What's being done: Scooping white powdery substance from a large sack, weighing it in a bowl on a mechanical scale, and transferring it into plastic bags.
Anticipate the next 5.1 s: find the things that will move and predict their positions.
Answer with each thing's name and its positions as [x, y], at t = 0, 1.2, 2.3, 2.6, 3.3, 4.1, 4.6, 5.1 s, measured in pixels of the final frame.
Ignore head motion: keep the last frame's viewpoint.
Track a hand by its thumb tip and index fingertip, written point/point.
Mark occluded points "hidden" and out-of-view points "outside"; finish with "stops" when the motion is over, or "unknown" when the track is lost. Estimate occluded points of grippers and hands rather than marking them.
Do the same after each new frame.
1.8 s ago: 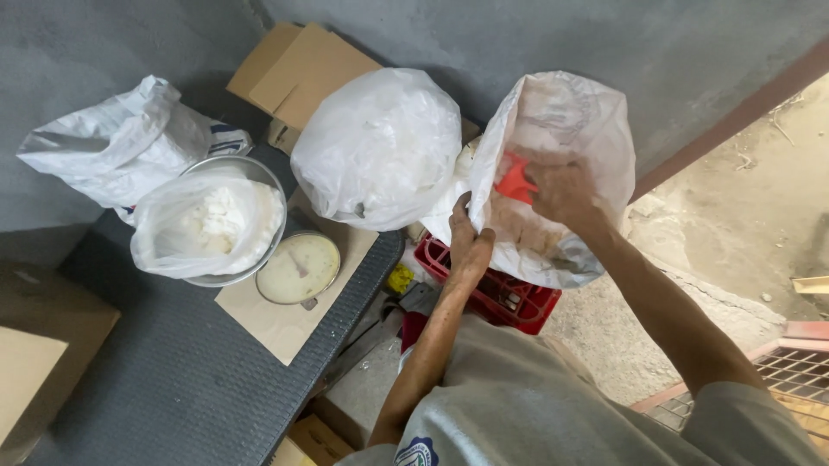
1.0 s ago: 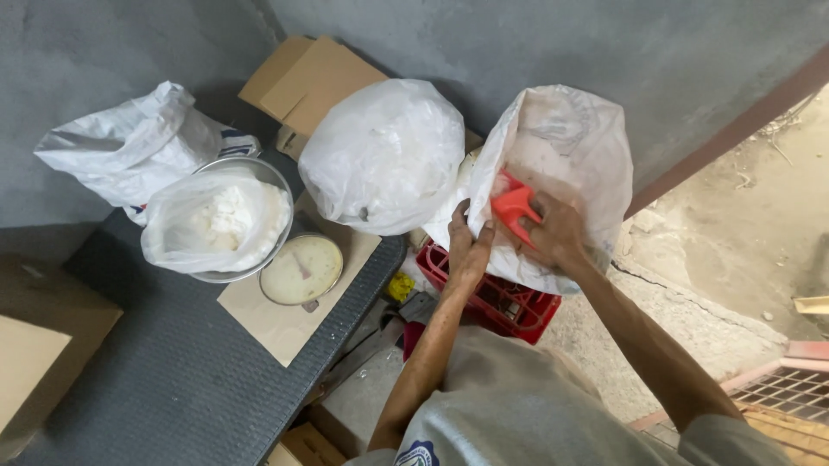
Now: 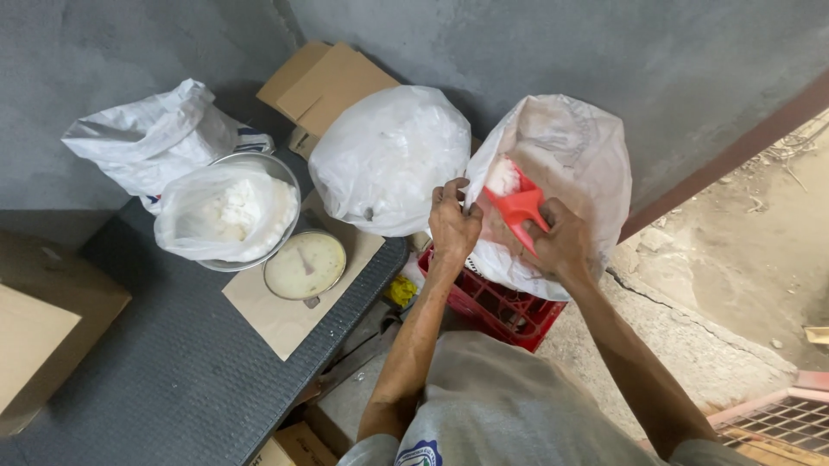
red plastic scoop: [516, 201] [503, 192] [254, 229] [220, 233] [203, 230] [217, 235] [212, 226] [205, 221]
small clear plastic bag of white powder: [225, 212] [225, 212] [229, 237] [230, 233] [241, 228] [236, 229] [246, 226] [252, 230]
left hand: [474, 207]/[463, 180] [418, 229]/[414, 210] [206, 246]/[205, 235] [197, 239]/[201, 217] [204, 240]/[202, 215] [202, 246]/[191, 219] [208, 241]/[215, 223] [203, 243]/[212, 224]
right hand: [526, 222]/[534, 212] [534, 220]/[544, 213] [281, 237]/[282, 217] [239, 226]/[224, 215] [194, 209]/[199, 211] [221, 220]/[234, 227] [226, 210]/[226, 216] [227, 231]/[226, 234]

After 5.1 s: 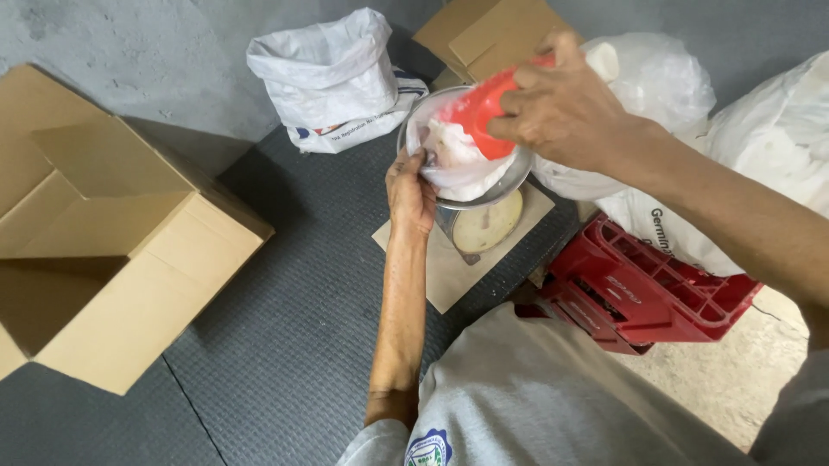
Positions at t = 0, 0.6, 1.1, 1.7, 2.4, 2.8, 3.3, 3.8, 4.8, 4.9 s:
red plastic scoop: [488, 110] [479, 126] [488, 113] [490, 122] [516, 126] [674, 134] [801, 188] [776, 215] [698, 197] [701, 193]
small clear plastic bag of white powder: [459, 146] [458, 144] [459, 139] [461, 138] [449, 135] [458, 119] stops
left hand: [420, 149]/[427, 131] [419, 148]/[425, 133] [423, 140]/[422, 123] [427, 148]/[424, 130] [412, 152]/[389, 126] [459, 143]/[430, 125] [735, 184]/[688, 150] [690, 201]/[659, 163] [707, 212]/[694, 166] [710, 209]/[693, 164]
right hand: [517, 124]/[504, 130] [504, 138]/[503, 146] [512, 133]/[514, 145] [519, 124]/[502, 135] [556, 140]/[557, 128] [705, 167]/[715, 154] outside [825, 225]/[818, 224] [706, 218]/[716, 202] [712, 210]/[722, 193]

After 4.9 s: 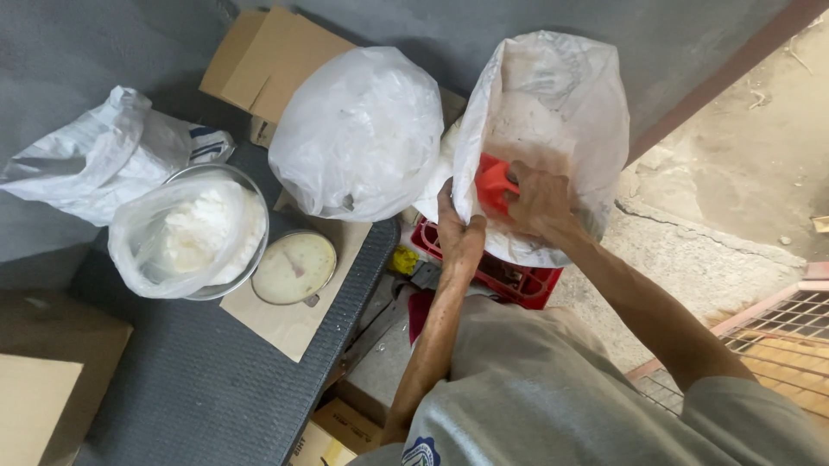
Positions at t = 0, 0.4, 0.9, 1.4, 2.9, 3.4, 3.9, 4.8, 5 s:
red plastic scoop: [495, 184] [499, 168] [521, 143] [503, 146] [490, 156] [513, 153] [513, 147] [557, 125] [564, 122]
left hand: [477, 218]/[454, 175] [475, 217]/[450, 175] [480, 210]/[451, 177] [483, 202]/[456, 169] [457, 190]/[437, 152] [463, 182]/[439, 149] [474, 175]/[448, 149] [471, 175]/[448, 135] [489, 164]/[468, 146]
right hand: [506, 199]/[514, 177] [508, 170]/[516, 156] [535, 159]/[542, 138] [521, 157]/[522, 148] [498, 156]/[507, 142] [533, 170]/[545, 158] [530, 169]/[545, 154] [580, 151]/[596, 145] [591, 147]/[609, 146]

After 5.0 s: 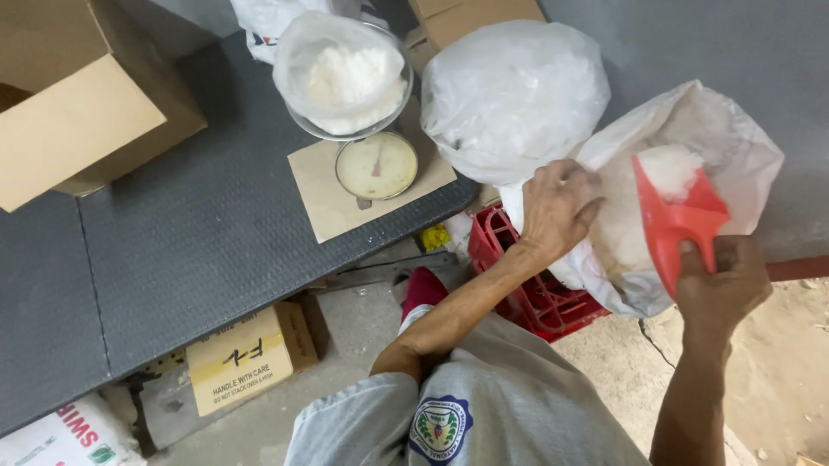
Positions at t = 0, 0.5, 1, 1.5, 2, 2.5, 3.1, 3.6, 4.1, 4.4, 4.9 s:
red plastic scoop: [679, 214] [643, 189] [451, 125] [338, 94] [292, 91] [279, 82] [309, 93] [326, 95] [341, 97] [390, 98] [637, 185]
small clear plastic bag of white powder: [341, 74] [341, 74] [341, 74] [333, 117] [331, 117] [331, 117] [331, 113] [333, 109] [325, 102] [324, 92] [324, 92]
left hand: [594, 205]/[589, 179] [525, 193]/[530, 156] [276, 113]/[240, 88] [290, 108]/[302, 98] [290, 109]/[301, 97] [288, 107]/[298, 92] [287, 104]/[297, 89] [291, 104]/[301, 88] [283, 100]/[279, 83] [279, 108]/[248, 86] [468, 163]/[462, 131]
right hand: [687, 248]/[704, 256] [661, 226]/[682, 236] [483, 144]/[501, 133] [363, 90]/[361, 84] [306, 89]/[306, 94] [291, 73]/[287, 79] [319, 74]/[309, 84] [350, 83]/[338, 89] [377, 90]/[349, 82] [427, 125]/[430, 108] [669, 219]/[698, 213]

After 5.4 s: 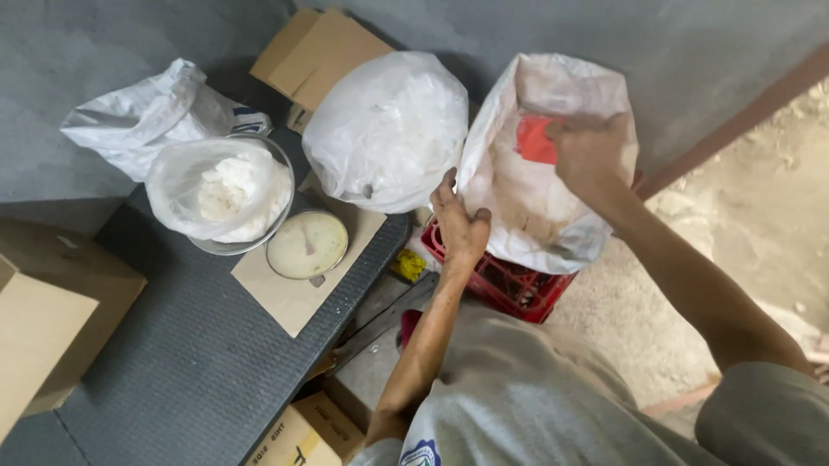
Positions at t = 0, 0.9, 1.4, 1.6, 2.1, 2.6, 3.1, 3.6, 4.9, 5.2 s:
red plastic scoop: [539, 138] [513, 181] [517, 153] [514, 154] [539, 148] [545, 211] [509, 198] [530, 186] [499, 154] [330, 172]
left hand: [481, 212]/[451, 168] [476, 208]/[456, 159] [493, 210]/[478, 152] [494, 204]/[473, 145] [480, 181]/[455, 144] [485, 208]/[458, 165] [492, 221]/[473, 171] [487, 215]/[463, 177] [448, 213]/[435, 187] [313, 248]/[285, 237]
right hand: [571, 145]/[560, 138] [537, 190]/[531, 179] [528, 154]/[526, 125] [522, 154]/[528, 134] [562, 165]/[574, 146] [569, 215]/[566, 205] [514, 209]/[515, 192] [555, 198]/[562, 186] [546, 151]/[559, 134] [377, 162]/[383, 141]

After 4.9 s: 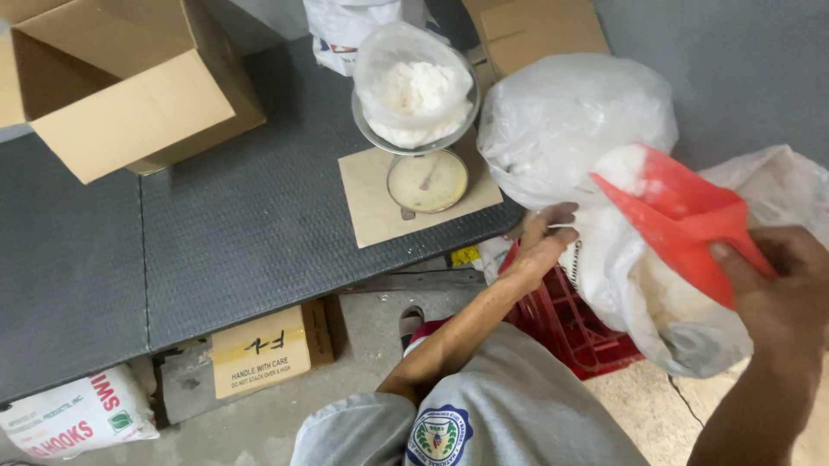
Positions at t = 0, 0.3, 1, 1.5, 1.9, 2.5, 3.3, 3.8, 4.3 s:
red plastic scoop: [680, 220] [533, 133] [388, 70] [417, 88] [455, 111] [753, 226] [674, 289] stops
small clear plastic bag of white powder: [413, 87] [413, 87] [395, 104] [403, 113] [412, 97] [412, 97] [412, 97] [412, 97] [429, 108]
left hand: [577, 237]/[577, 207] [443, 184]/[426, 159] [376, 152]/[367, 131] [371, 155]/[364, 130] [369, 153]/[362, 130] [535, 230]/[538, 200] [565, 266]/[573, 242] [382, 164]/[373, 145] [382, 80]/[388, 74]
right hand: [726, 248]/[751, 240] [572, 152]/[592, 138] [414, 82]/[410, 88] [469, 94]/[451, 98] [491, 140]/[504, 132] [797, 275]/[803, 277] [713, 225]/[720, 202] [486, 99]/[500, 83] [471, 95]/[487, 84]

